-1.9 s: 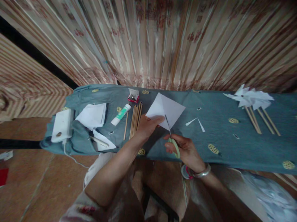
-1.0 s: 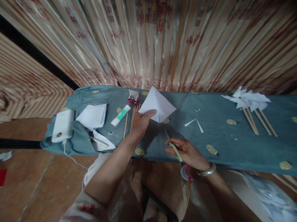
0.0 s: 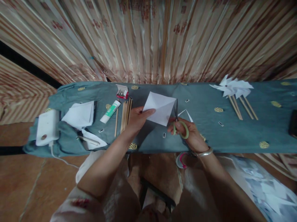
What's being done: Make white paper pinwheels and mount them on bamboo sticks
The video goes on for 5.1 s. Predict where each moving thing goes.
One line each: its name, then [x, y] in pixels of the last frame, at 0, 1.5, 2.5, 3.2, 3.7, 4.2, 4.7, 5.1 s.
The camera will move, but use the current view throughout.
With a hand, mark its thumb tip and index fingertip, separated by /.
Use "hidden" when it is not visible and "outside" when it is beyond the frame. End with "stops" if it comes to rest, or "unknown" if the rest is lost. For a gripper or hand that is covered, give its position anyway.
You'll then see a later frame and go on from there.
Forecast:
green-handled scissors: [177, 120] [168, 132] [168, 131] [168, 131] [168, 131] [168, 131] [167, 133] [188, 117]
right hand: [173, 123]/[170, 126] [165, 140]/[162, 138] [163, 141]/[162, 138] [163, 139]/[163, 137] [163, 139]/[163, 136] [163, 139]/[162, 136] [162, 143]/[162, 139] [178, 123]/[177, 119]

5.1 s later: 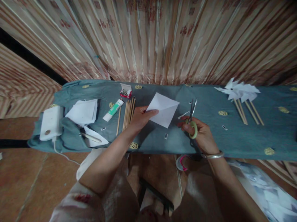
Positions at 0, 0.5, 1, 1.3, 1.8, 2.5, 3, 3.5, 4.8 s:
white paper square: [162, 110] [169, 121] [166, 108] [162, 108] [163, 107] [159, 104] [160, 104] [160, 104] [163, 106]
green-handled scissors: [191, 118] [189, 111] [189, 106] [184, 107] [182, 112] [171, 131] stops
left hand: [159, 111]/[158, 112] [166, 118]/[163, 117] [176, 119]/[173, 116] [167, 114]/[164, 112] [165, 112]/[162, 112] [162, 109]/[158, 110] [162, 110]/[160, 111] [162, 109]/[159, 111] [164, 112]/[161, 113]
right hand: [181, 125]/[180, 121] [176, 120]/[180, 113] [173, 112]/[180, 107] [170, 112]/[176, 109] [172, 115]/[173, 115] [165, 138]/[163, 138] [165, 138]/[164, 138] stops

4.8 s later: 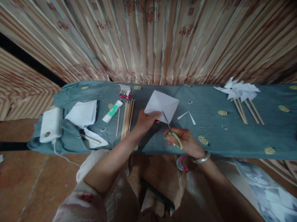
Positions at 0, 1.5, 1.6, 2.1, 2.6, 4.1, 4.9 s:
green-handled scissors: [170, 130] [169, 129] [169, 129] [169, 130] [184, 122] [184, 124] [187, 121]
left hand: [164, 113]/[160, 114] [164, 114]/[160, 114] [163, 114]/[161, 114] [164, 113]/[160, 114] [160, 109]/[157, 111] [160, 108]/[157, 110] [164, 108]/[161, 111]
right hand: [164, 140]/[165, 137] [162, 138]/[165, 139] [162, 137]/[165, 138] [161, 137]/[164, 139] [176, 126]/[174, 126] [179, 126]/[173, 127] [183, 122]/[177, 124]

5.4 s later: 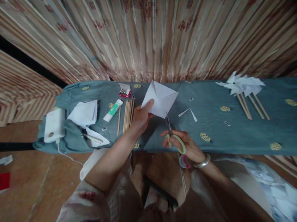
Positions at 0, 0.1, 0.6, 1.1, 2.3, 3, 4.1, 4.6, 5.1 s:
white paper square: [160, 99] [161, 100] [162, 101] [162, 101] [163, 103] [164, 104] [165, 105] [164, 105] [162, 104]
left hand: [157, 99]/[155, 103] [157, 100]/[155, 104] [159, 100]/[156, 106] [159, 101]/[156, 106] [160, 103]/[158, 107] [161, 104]/[159, 109] [161, 106]/[159, 110] [160, 106]/[159, 110] [160, 104]/[157, 107]

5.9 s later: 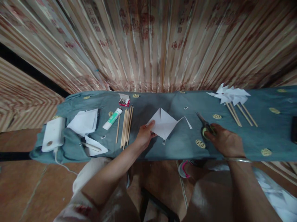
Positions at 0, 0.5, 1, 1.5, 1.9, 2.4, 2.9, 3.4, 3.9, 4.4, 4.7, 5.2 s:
white paper square: [162, 123] [158, 128] stops
green and white glue tube: [114, 118] [114, 118] [114, 118] [114, 118] [124, 115] [163, 124] [176, 118] [179, 120] [168, 119] [166, 119] [165, 119] [163, 119]
white glue cap: [107, 126] [107, 126] [107, 126] [107, 125] [115, 126] [150, 135] [137, 124] stops
left hand: [157, 119]/[157, 126] [153, 129]/[158, 131] [159, 139]/[161, 144] [112, 126]/[109, 119] [123, 123]/[124, 122] [156, 133]/[157, 138] [139, 126]/[140, 120] [163, 147]/[165, 134] stops
right hand: [206, 132]/[210, 127] [209, 128]/[212, 125] [169, 126]/[164, 121] [168, 124]/[165, 119] [163, 124]/[162, 120] [162, 125]/[160, 127] [179, 114]/[175, 118] [173, 123]/[172, 124] [160, 125]/[165, 125] [158, 126]/[164, 124] [158, 125]/[163, 124] [155, 126]/[162, 127]

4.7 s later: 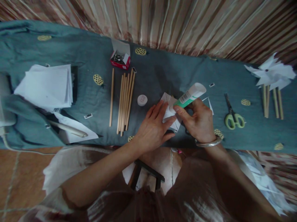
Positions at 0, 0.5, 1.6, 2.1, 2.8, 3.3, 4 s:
green and white glue tube: [188, 97] [184, 98] [183, 105] [186, 106] [191, 101] [187, 99] [183, 102]
right hand: [174, 106]/[179, 105] [171, 108]/[178, 108] [172, 114]/[177, 113] [174, 114]/[178, 111] [177, 110]/[181, 109] [173, 108]/[179, 107] [171, 113]/[177, 111]

